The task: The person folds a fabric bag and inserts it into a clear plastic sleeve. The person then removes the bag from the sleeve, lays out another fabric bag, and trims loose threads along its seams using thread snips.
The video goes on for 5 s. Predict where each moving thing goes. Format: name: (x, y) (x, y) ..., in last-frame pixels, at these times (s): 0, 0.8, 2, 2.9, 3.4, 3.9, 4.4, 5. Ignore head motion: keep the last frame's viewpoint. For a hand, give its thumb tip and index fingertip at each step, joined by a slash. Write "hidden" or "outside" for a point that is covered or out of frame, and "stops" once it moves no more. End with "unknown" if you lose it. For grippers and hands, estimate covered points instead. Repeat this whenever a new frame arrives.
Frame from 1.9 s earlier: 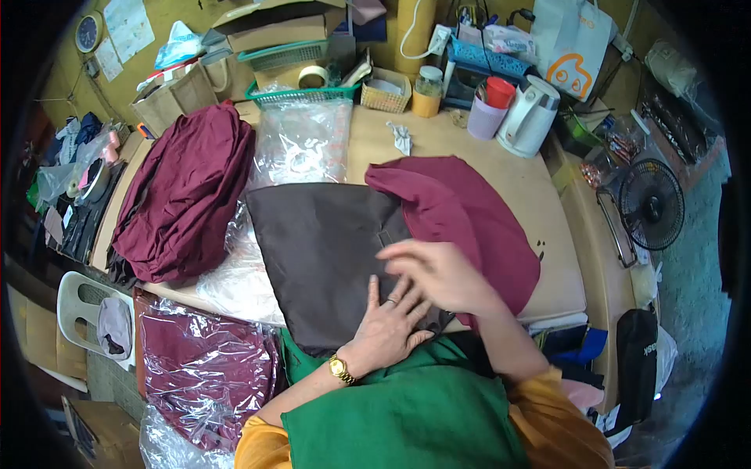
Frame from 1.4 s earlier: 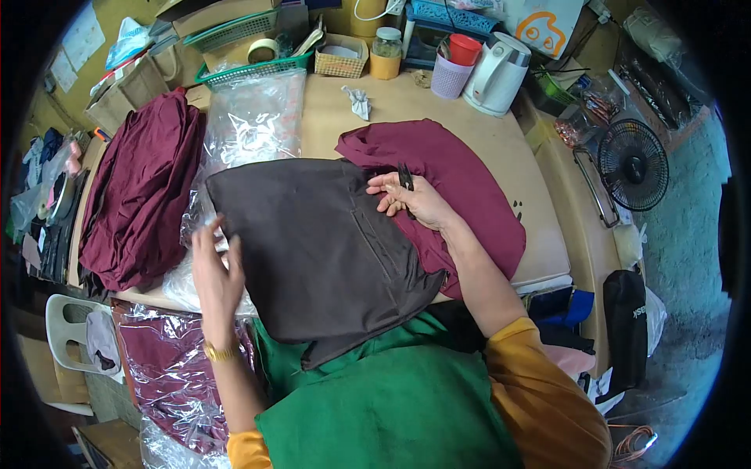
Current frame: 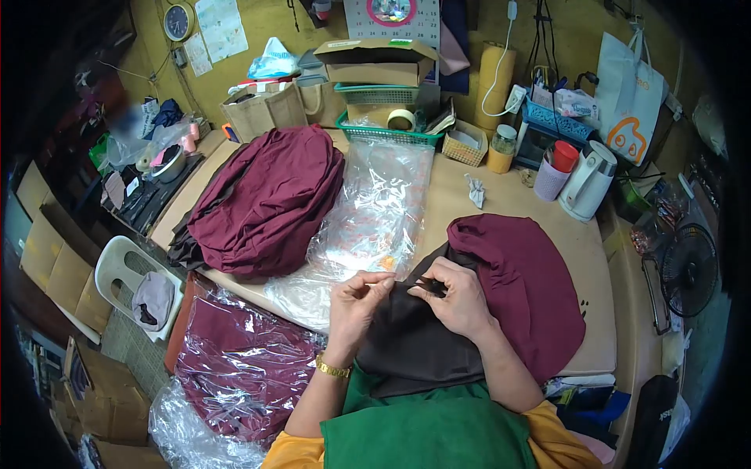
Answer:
black thread snips: (432, 285) (436, 288) (450, 278) (435, 289) (440, 292) (441, 294) (457, 275) (465, 275)
left hand: (390, 280)/(392, 277) (390, 282)/(397, 286) (362, 271)/(376, 283) (404, 281)/(410, 280) (411, 294)/(415, 291) (416, 292)/(415, 293) (405, 287)/(402, 281) (403, 272)/(404, 276)
right hand: (412, 292)/(424, 284) (419, 292)/(429, 284) (419, 281)/(427, 283) (419, 292)/(428, 286) (425, 300)/(433, 285) (418, 302)/(425, 292) (430, 274)/(443, 283) (439, 276)/(450, 283)

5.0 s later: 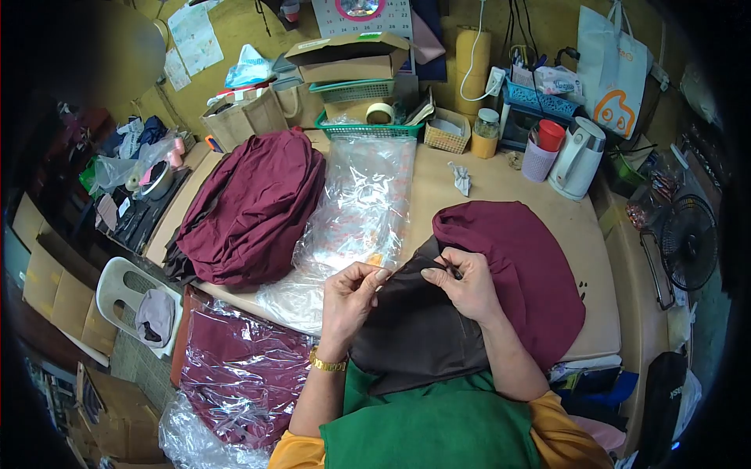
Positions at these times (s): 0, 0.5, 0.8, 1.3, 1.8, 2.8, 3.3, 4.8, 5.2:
black thread snips: (449, 269) (418, 284) (400, 281) (457, 256) (451, 269) (443, 277) (405, 283) (447, 277) (431, 278)
left hand: (385, 270)/(387, 274) (370, 265)/(378, 277) (374, 267)/(380, 279) (286, 261)/(307, 275) (392, 279)/(391, 277) (374, 271)/(377, 275) (371, 271)/(383, 278) (401, 279)/(395, 266) (382, 265)/(389, 277)
right hand: (422, 271)/(434, 277) (413, 292)/(419, 271) (409, 292)/(415, 285) (432, 253)/(443, 263) (424, 265)/(439, 274) (415, 276)/(431, 279) (412, 293)/(415, 275) (418, 278)/(434, 285) (427, 274)/(441, 251)

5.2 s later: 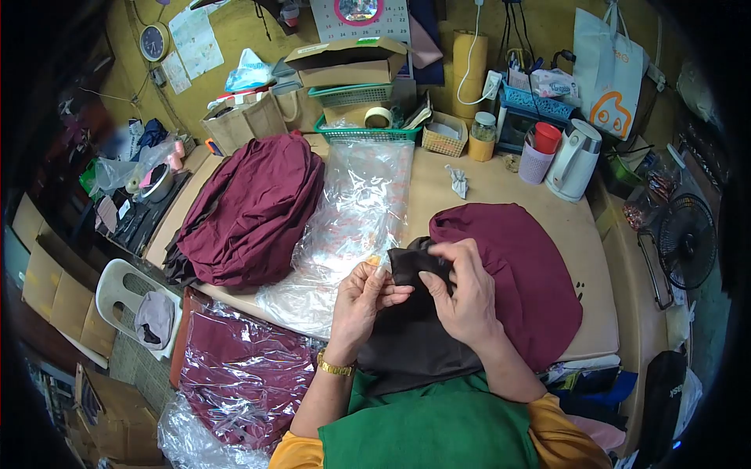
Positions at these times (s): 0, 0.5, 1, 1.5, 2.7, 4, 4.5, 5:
maroon fabric bag with dark lining: (472, 299) (477, 300) (471, 300) (474, 299) (464, 296) (484, 273) (476, 269) (473, 271)
black thread snips: (427, 278) (405, 279) (451, 260) (448, 265) (436, 254) (460, 247) (417, 262) (392, 264)
left hand: (379, 265)/(386, 277) (383, 271)/(385, 278) (368, 261)/(369, 254) (385, 266)/(380, 278) (369, 267)/(347, 250) (415, 261)/(392, 249) (369, 271)/(369, 286) (374, 268)/(377, 285)
right hand: (423, 273)/(437, 251) (418, 288)/(416, 276) (423, 257)/(439, 270) (419, 262)/(434, 273) (419, 249)/(417, 254) (454, 236)/(445, 238) (415, 268)/(419, 251) (397, 272)/(401, 263)

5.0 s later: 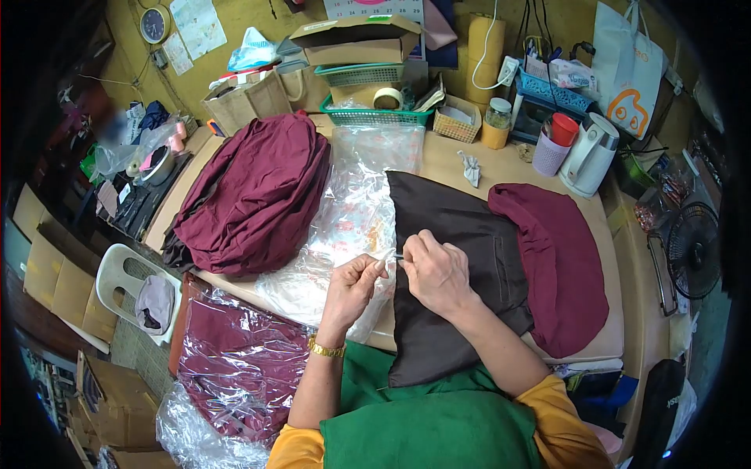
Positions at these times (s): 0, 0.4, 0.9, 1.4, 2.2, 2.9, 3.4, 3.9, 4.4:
maroon fabric bag with dark lining: (488, 267) (488, 267) (488, 267) (488, 267) (489, 270) (487, 267) (487, 267) (487, 267) (507, 250)
black thread snips: (401, 257) (408, 263) (401, 259) (395, 255) (437, 239) (417, 267) (399, 272) (403, 270) (467, 216)
left hand: (382, 261)/(385, 279) (376, 253)/(384, 268) (363, 252)/(376, 260) (365, 255)/(379, 261) (406, 280)/(394, 281) (375, 270)/(373, 293) (384, 271)/(382, 294) (362, 268)/(363, 277) (420, 322)/(401, 304)
right hand: (407, 265)/(411, 256) (411, 269)/(416, 254) (418, 265)/(417, 245) (402, 266)/(396, 259) (432, 241)/(433, 228) (415, 277)/(415, 258) (401, 279)/(405, 263) (403, 279)/(410, 258) (464, 218)/(472, 210)

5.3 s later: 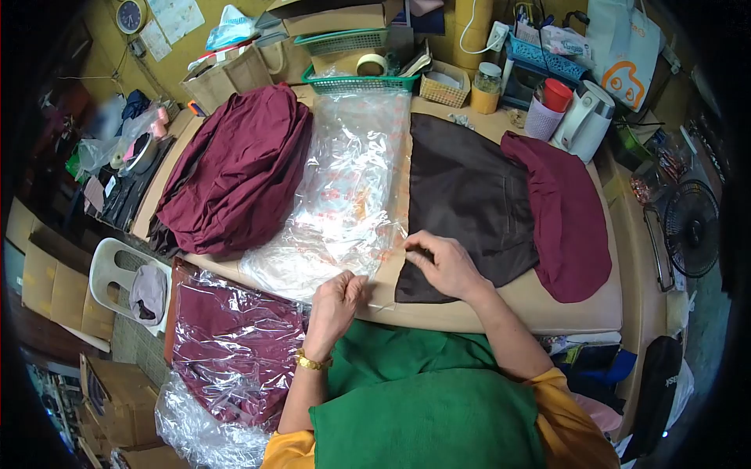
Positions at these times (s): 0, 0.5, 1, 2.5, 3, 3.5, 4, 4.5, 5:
black thread snips: (438, 223) (423, 254) (409, 285) (426, 261) (407, 281) (400, 279) (433, 266) (431, 256) (434, 258)
left hand: (368, 284)/(361, 298) (392, 296)/(388, 299) (381, 287)/(376, 294) (387, 268)/(393, 267) (375, 271)/(390, 276) (383, 274)/(393, 282) (372, 270)/(385, 272) (392, 280)/(384, 258) (388, 269)/(399, 269)
right hand: (411, 253)/(410, 242) (407, 252)/(412, 249) (407, 290)/(411, 271) (414, 261)/(423, 254) (412, 288)/(415, 274) (409, 287)/(417, 281) (413, 270)/(414, 242) (412, 257)/(424, 261) (414, 254)/(424, 262)

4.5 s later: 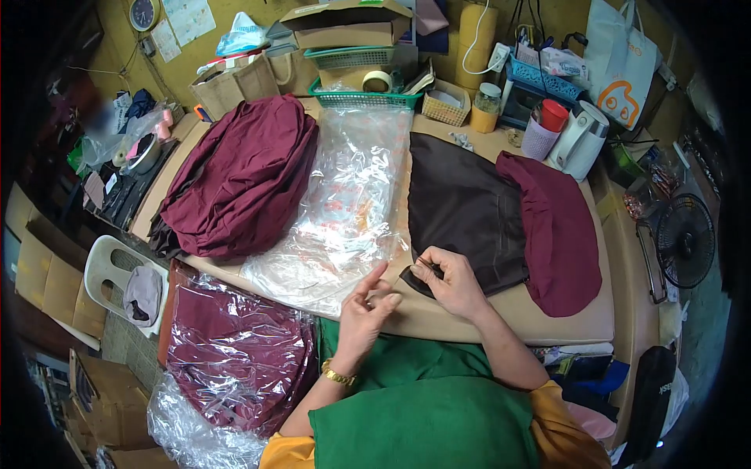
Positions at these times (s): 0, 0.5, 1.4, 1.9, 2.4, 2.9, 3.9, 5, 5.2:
maroon fabric bag with dark lining: (499, 224) (499, 225) (498, 227) (505, 227) (493, 244) (456, 254) (375, 178) (387, 261) (387, 259)
black thread snips: (431, 266) (434, 268) (404, 285) (441, 293) (468, 297) (489, 301) hidden (515, 220) (515, 220)
left hand: (394, 287)/(385, 267) (390, 277)/(400, 278) (387, 281)/(392, 290) (389, 294)/(393, 303) (395, 303)/(388, 294) (304, 296)/(302, 302) (559, 216)/(563, 196) (463, 326)/(457, 309) (458, 320)/(454, 310)
right hand: (413, 266)/(424, 271) (415, 263)/(424, 271) (421, 292)/(416, 280) (413, 297)/(413, 290) (415, 326)/(411, 308) (490, 305)/(490, 292) (503, 197)/(512, 180) (453, 234)/(455, 230) (451, 252)/(452, 239)

